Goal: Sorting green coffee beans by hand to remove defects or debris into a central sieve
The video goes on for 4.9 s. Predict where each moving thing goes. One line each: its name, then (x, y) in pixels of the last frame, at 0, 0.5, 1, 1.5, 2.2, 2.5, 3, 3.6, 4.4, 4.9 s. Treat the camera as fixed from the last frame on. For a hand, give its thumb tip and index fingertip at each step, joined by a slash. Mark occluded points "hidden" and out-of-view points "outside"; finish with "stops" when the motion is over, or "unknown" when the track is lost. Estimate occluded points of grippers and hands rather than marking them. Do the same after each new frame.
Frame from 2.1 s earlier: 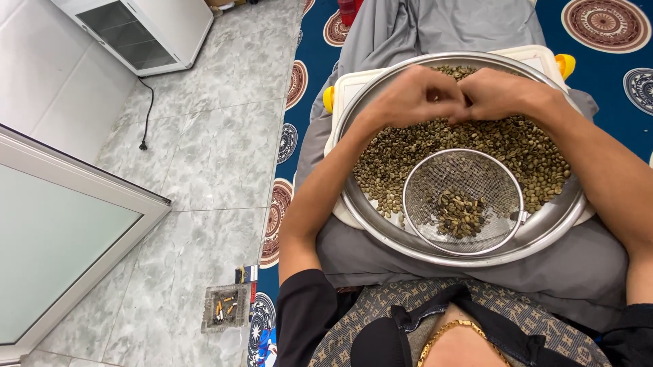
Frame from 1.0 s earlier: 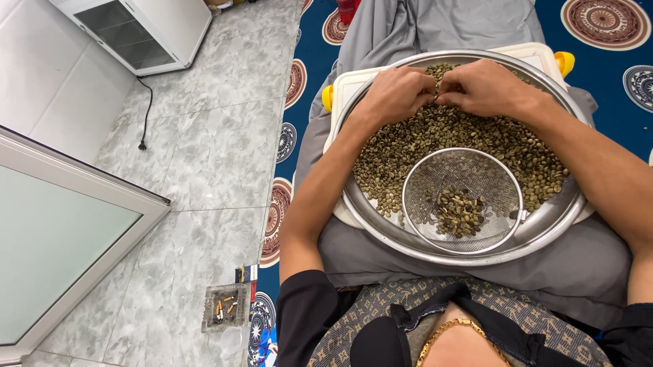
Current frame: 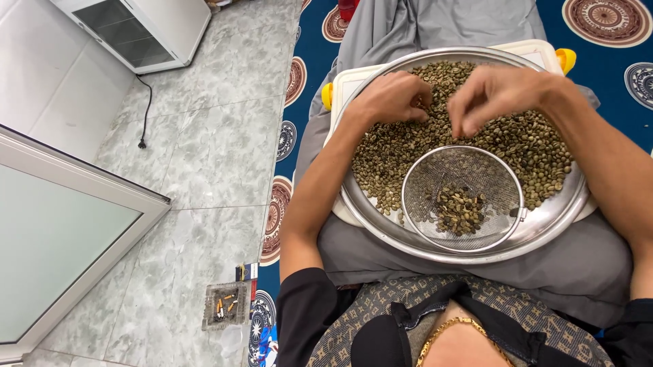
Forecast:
left hand: (421, 120)/(422, 108) (423, 99)/(423, 97) (428, 118)/(429, 109) (428, 96)/(423, 93) (425, 123)/(425, 116) (432, 95)/(422, 93) (425, 95)/(422, 97) (420, 93)/(427, 97) (435, 100)/(431, 109) (430, 99)/(429, 99)
right hand: (470, 139)/(458, 135) (441, 112)/(444, 109) (456, 128)/(453, 127) (458, 108)/(459, 101) (457, 89)/(457, 86) (452, 102)/(450, 101) (442, 118)/(438, 113) (451, 116)/(458, 121) (455, 101)/(460, 101) (453, 111)/(452, 105)

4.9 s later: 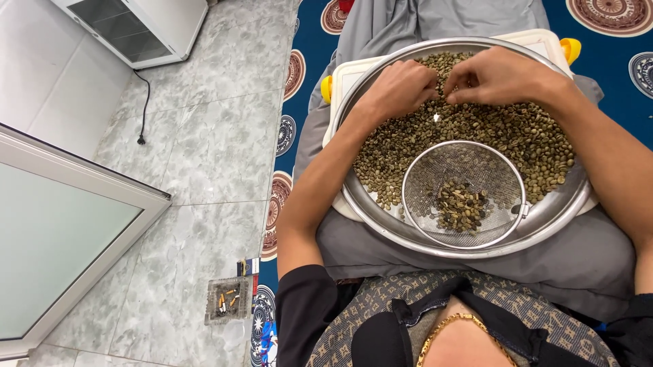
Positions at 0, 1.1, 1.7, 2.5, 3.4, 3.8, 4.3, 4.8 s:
left hand: (430, 90)/(429, 90) (485, 116)/(492, 96) (462, 81)/(454, 81) (428, 87)/(433, 87) (373, 91)/(378, 94) (390, 84)/(395, 84) (415, 81)/(417, 81) (412, 76)/(416, 79)
right hand: (453, 102)/(452, 97) (473, 60)/(483, 59) (487, 81)/(471, 76) (473, 78)/(479, 77) (447, 101)/(453, 97) (453, 92)/(454, 90) (458, 89)/(453, 82) (432, 103)/(430, 94)

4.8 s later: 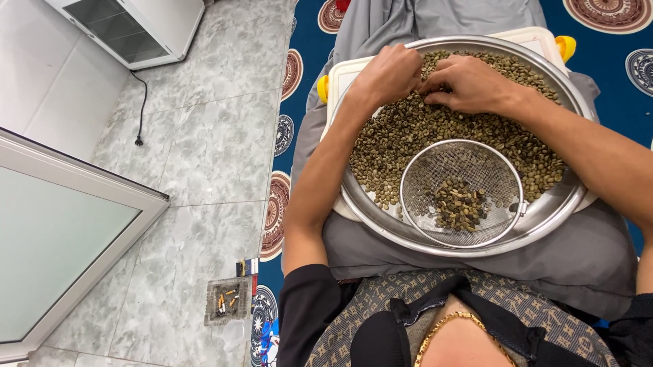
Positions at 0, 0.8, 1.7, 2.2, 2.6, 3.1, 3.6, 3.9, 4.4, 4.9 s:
dark coffee bean: hidden hidden hidden hidden hidden (450, 75) (458, 71) (461, 135) hidden hidden
left hand: (408, 75)/(411, 78) (396, 106)/(395, 107) (449, 87)/(448, 81) (418, 74)/(427, 81) (432, 74)/(437, 74) (433, 72)/(438, 76) (456, 100)/(450, 100) (411, 117)/(408, 99) (414, 84)/(415, 83) (444, 87)/(438, 91)
right hand: (428, 102)/(426, 93) (435, 103)/(441, 99) (450, 86)/(456, 79) (452, 78)/(455, 75) (450, 83)/(457, 79) (460, 73)/(456, 76) (467, 77)/(462, 75) (479, 135)/(460, 139) (439, 103)/(437, 102) (453, 80)/(455, 80)

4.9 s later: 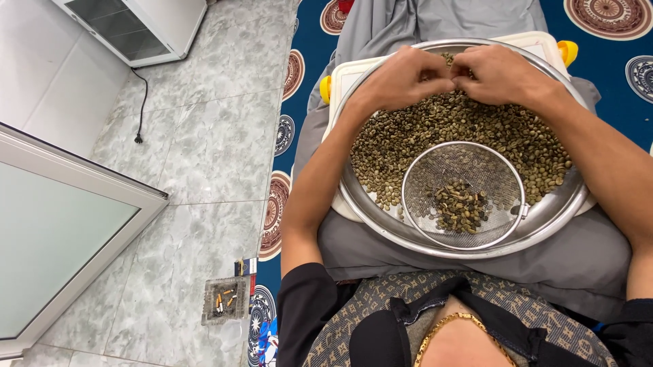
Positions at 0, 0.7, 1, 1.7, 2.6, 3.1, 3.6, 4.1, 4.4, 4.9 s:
left hand: (450, 88)/(444, 92) (409, 131)/(404, 119) (412, 87)/(418, 89) (414, 76)/(418, 81) (413, 81)/(420, 84) (479, 111)/(485, 96) (449, 75)/(446, 76) (459, 71)/(477, 57) (447, 72)/(449, 73) (403, 88)/(404, 90)
right hand: (459, 82)/(460, 81) (441, 98)/(439, 96) (444, 109)/(445, 93) (460, 83)/(452, 80) (462, 82)/(458, 77) (471, 57)/(485, 60) (471, 86)/(467, 72) (467, 99)/(475, 96) (467, 107)/(460, 103) (472, 132)/(465, 134)

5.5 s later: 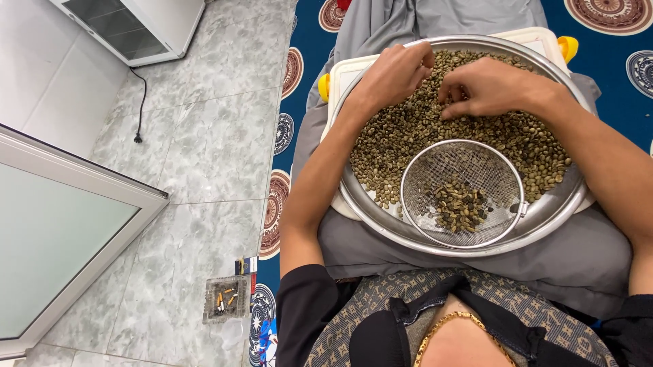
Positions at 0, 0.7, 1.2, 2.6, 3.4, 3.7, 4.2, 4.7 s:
dark coffee bean: hidden hidden hidden (436, 85) (460, 126) hidden hidden hidden
left hand: (420, 68)/(424, 66) (452, 92)/(449, 93) (411, 118)/(410, 106) (426, 82)/(433, 86) (456, 140)/(461, 130) (460, 103)/(461, 87) (481, 122)/(493, 112) (447, 76)/(448, 75)
right hand: (446, 120)/(448, 106) (464, 84)/(461, 82) (457, 88)/(457, 83) (477, 133)/(477, 131) (472, 74)/(475, 63) (473, 81)/outside (488, 43)/(493, 26) (472, 112)/(468, 100)

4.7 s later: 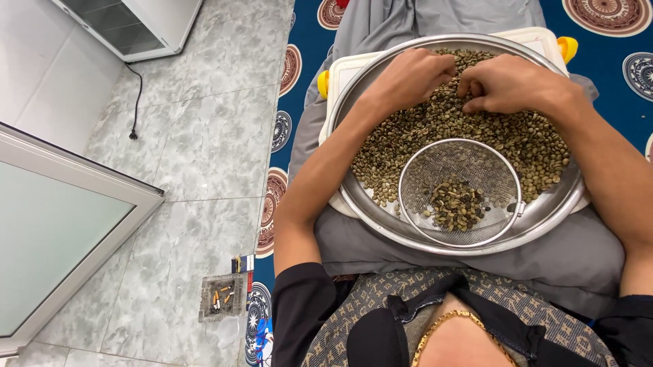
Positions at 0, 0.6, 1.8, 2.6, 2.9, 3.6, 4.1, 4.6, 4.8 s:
left hand: (446, 76)/(447, 75) (438, 82)/(438, 83) (435, 80)/(438, 81) (443, 73)/(442, 75) (438, 93)/(436, 88) (435, 87)/(435, 89) (432, 92)/(432, 93) (433, 88)/(434, 92) (447, 113)/(447, 96)
right hand: (470, 112)/(467, 100) (464, 90)/(468, 79) (458, 98)/(452, 92) (472, 55)/(470, 33) (481, 140)/(451, 128) (471, 90)/(464, 84) (465, 96)/(457, 44) (480, 125)/(450, 111) (465, 89)/(457, 82)

